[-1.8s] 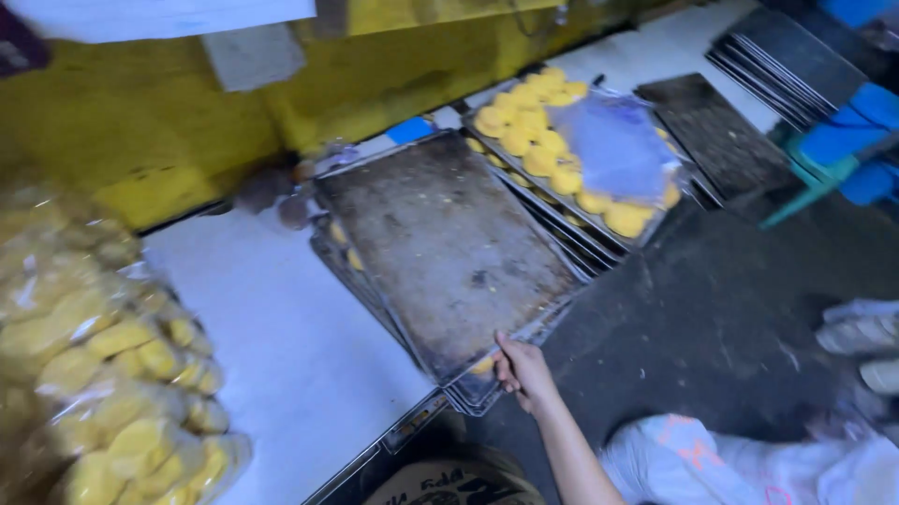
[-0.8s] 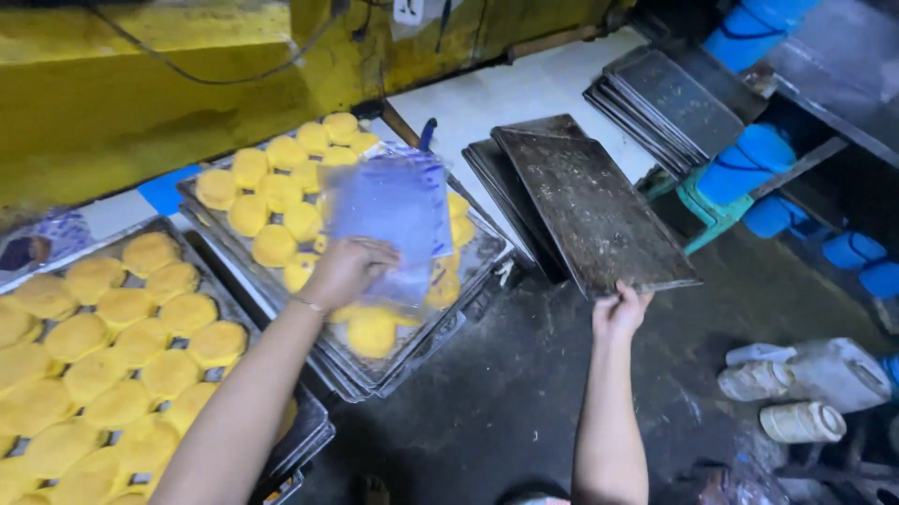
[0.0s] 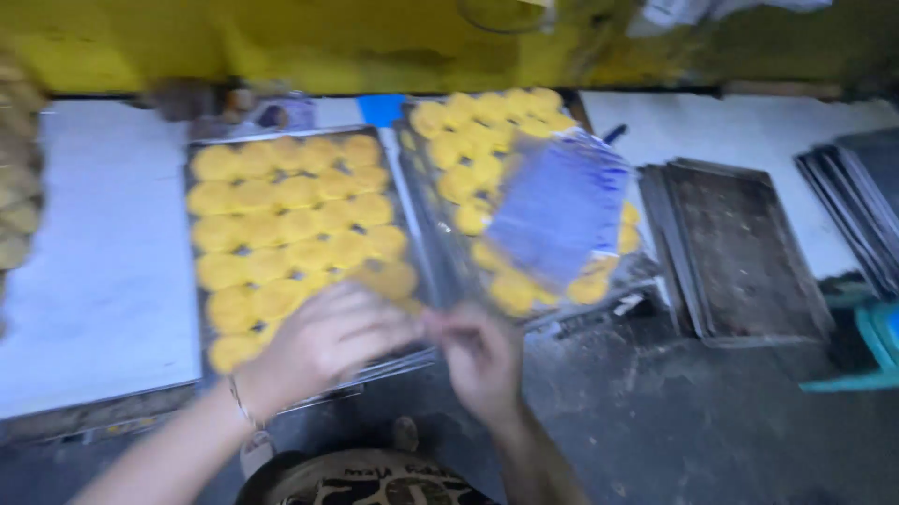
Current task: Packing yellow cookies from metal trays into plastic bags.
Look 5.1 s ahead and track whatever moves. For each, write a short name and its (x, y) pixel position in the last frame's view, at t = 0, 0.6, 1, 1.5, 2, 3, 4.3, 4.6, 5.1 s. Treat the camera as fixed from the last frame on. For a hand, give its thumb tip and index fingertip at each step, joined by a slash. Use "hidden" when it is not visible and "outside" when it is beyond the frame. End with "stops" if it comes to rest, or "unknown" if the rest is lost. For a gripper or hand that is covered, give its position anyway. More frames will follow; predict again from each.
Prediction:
clear plastic bag: (414, 325) (72, 479) (113, 457) (182, 470) (279, 451) (216, 385) (243, 440) (202, 429) (198, 427)
stack of yellow cookies: hidden (403, 313) (403, 313) (403, 313) (408, 302) (372, 307) (348, 320) (325, 326) (326, 298)
left hand: (388, 355)/(422, 324) (78, 431)/(104, 425) (119, 415)/(131, 413) (194, 418)/(220, 400) (324, 384)/(346, 370) (274, 363)/(302, 360) (279, 375)/(311, 373) (253, 378)/(280, 377) (269, 386)/(280, 396)
right hand: (436, 325)/(435, 330) (104, 433)/(110, 444) (113, 461)/(152, 451) (222, 359)/(223, 337) (408, 334)/(393, 307) (376, 335)/(365, 293) (346, 337)/(337, 307) (326, 353)/(312, 315) (315, 318)/(333, 273)

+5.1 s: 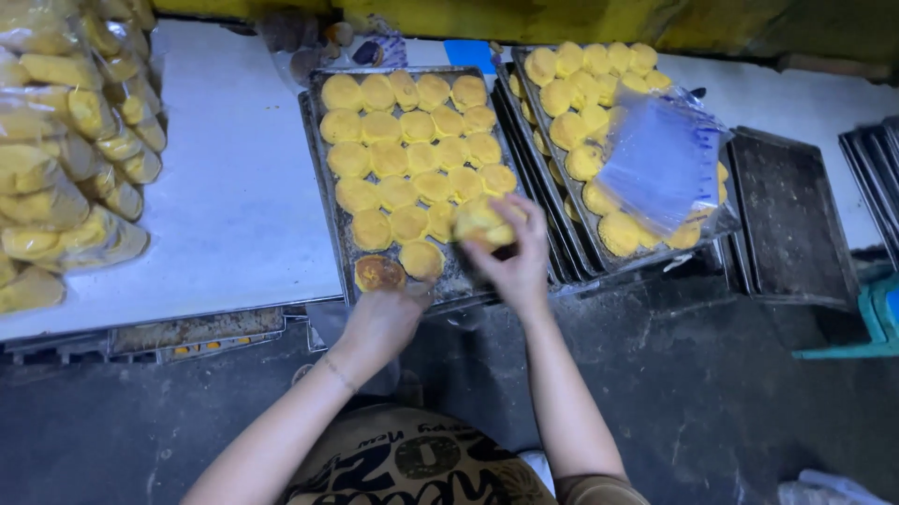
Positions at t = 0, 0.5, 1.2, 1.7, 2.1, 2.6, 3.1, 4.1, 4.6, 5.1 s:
clear plastic bag: (358, 334) (390, 408) (337, 351) (360, 295) (370, 282) (268, 263) (252, 268) (257, 276) (257, 271) outside
stack of yellow cookies: (482, 224) (411, 255) (389, 252) (362, 277) (315, 269) (264, 260) (250, 259) (257, 271) (270, 279) outside
pair of yellow cookies: hidden hidden hidden hidden hidden (368, 228) (368, 228) (329, 198) (237, 259) outside
left hand: (418, 303)/(423, 312) (371, 368)/(394, 352) (359, 307)/(369, 300) (336, 279)/(375, 246) (336, 266)/(385, 229) (222, 239)/(212, 226) (228, 262)/(229, 243) (218, 272)/(245, 236) (211, 274)/(222, 228) outside
right hand: (466, 243)/(491, 202) (400, 287)/(423, 223) (388, 295)/(403, 215) (389, 287)/(354, 276) (406, 279)/(392, 285) (256, 244)/(250, 252) (280, 281)/(263, 280) (342, 232)/(315, 176) (267, 275)/(217, 251) (22, 224)/(26, 211)

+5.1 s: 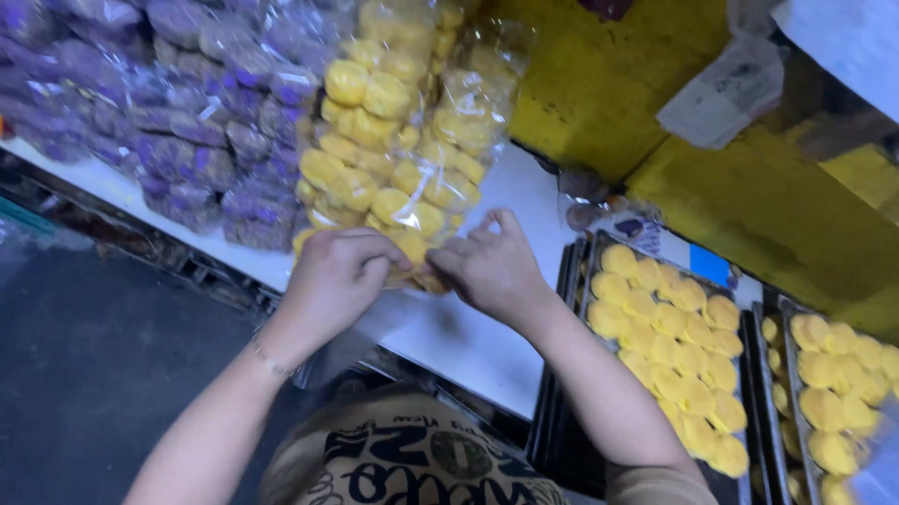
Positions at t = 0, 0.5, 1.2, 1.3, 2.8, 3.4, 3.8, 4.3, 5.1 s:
clear plastic bag: (419, 269) (350, 141) (362, 135) stops
clear plastic bag: hidden hidden (487, 365) (505, 403) (488, 434) (503, 451) (505, 460) (517, 481) (583, 354)
stack of yellow cookies: (419, 278) (346, 151) (354, 154) stops
pair of yellow cookies: (410, 250) (353, 111) (370, 119) stops
stack of yellow cookies: hidden hidden hidden hidden (668, 448) (710, 427) (683, 461) (647, 421) (583, 346)
left hand: (380, 258)/(407, 265) (355, 218)/(350, 231) (483, 314)/(504, 322) (506, 345)/(518, 348) (478, 393)/(490, 392) (492, 403)/(505, 403) (492, 427)/(514, 432) (539, 448)/(559, 437) (614, 448)/(649, 429)
right hand: (434, 269)/(441, 261) (375, 93)/(377, 86) (493, 342)/(512, 326) (517, 373)/(520, 377) (654, 449)/(671, 433) (698, 435)/(716, 412) (660, 472)/(693, 449) (619, 441)/(674, 407) (579, 384)/(564, 330)

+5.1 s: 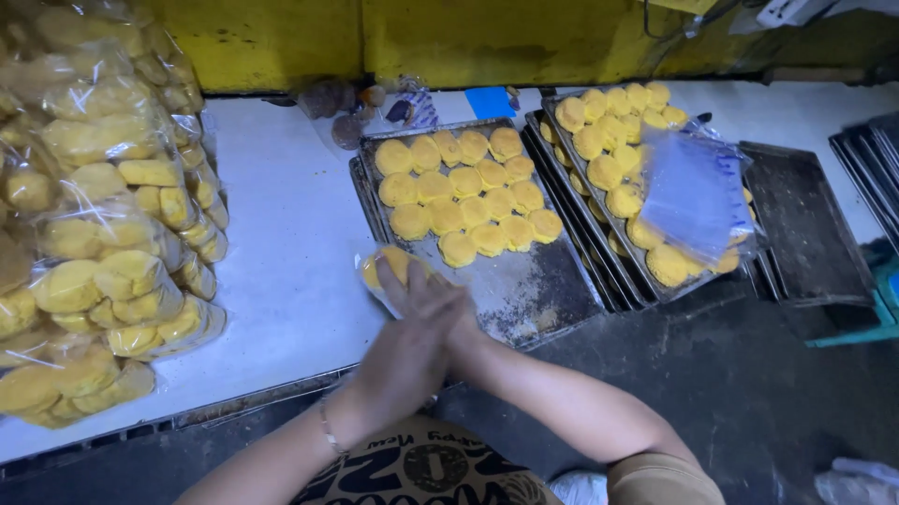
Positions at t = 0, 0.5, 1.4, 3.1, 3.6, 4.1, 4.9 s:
clear plastic bag: (393, 278) (456, 307) (470, 308) (286, 251) outside hidden hidden
clear plastic bag: hidden hidden hidden hidden hidden (210, 292) (370, 345)
stack of yellow cookies: (389, 271) (459, 305) (471, 307) (288, 254) outside hidden hidden
left hand: (448, 348)/(470, 307) (421, 338)/(431, 282) (443, 348)/(449, 283) (226, 229)/(251, 218) unknown
right hand: (422, 296)/(376, 262) (469, 263)/(462, 223) (488, 257)/(462, 224) (284, 226)/(270, 210) outside (223, 302)/(204, 259) (414, 220)/(409, 195)

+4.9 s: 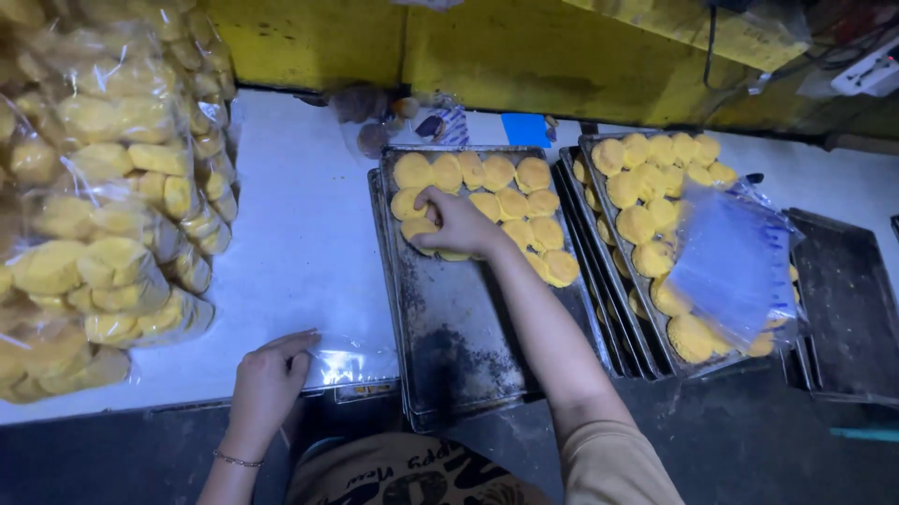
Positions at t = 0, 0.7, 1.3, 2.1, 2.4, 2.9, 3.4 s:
clear plastic bag: (348, 365) (353, 362) (350, 362) (358, 392) (355, 382) (347, 365) (399, 395)
yellow cookie with browned base: (421, 233) (433, 304) stops
stack of yellow cookies: (559, 268) (552, 257) (534, 250) (522, 293) (518, 289) (527, 289) (505, 277)
left hand: (299, 354)/(320, 339) (308, 342)/(331, 331) (306, 346)/(331, 335) (314, 382)/(336, 372) (313, 372)/(338, 365) (307, 349)/(330, 351) (352, 366)/(388, 358)
right hand: (417, 240)/(417, 212) (554, 261)/(554, 247) (530, 261)/(547, 240) (536, 291)/(537, 260) (530, 248)/(525, 217) (535, 310)/(531, 278) (492, 308)/(513, 253)

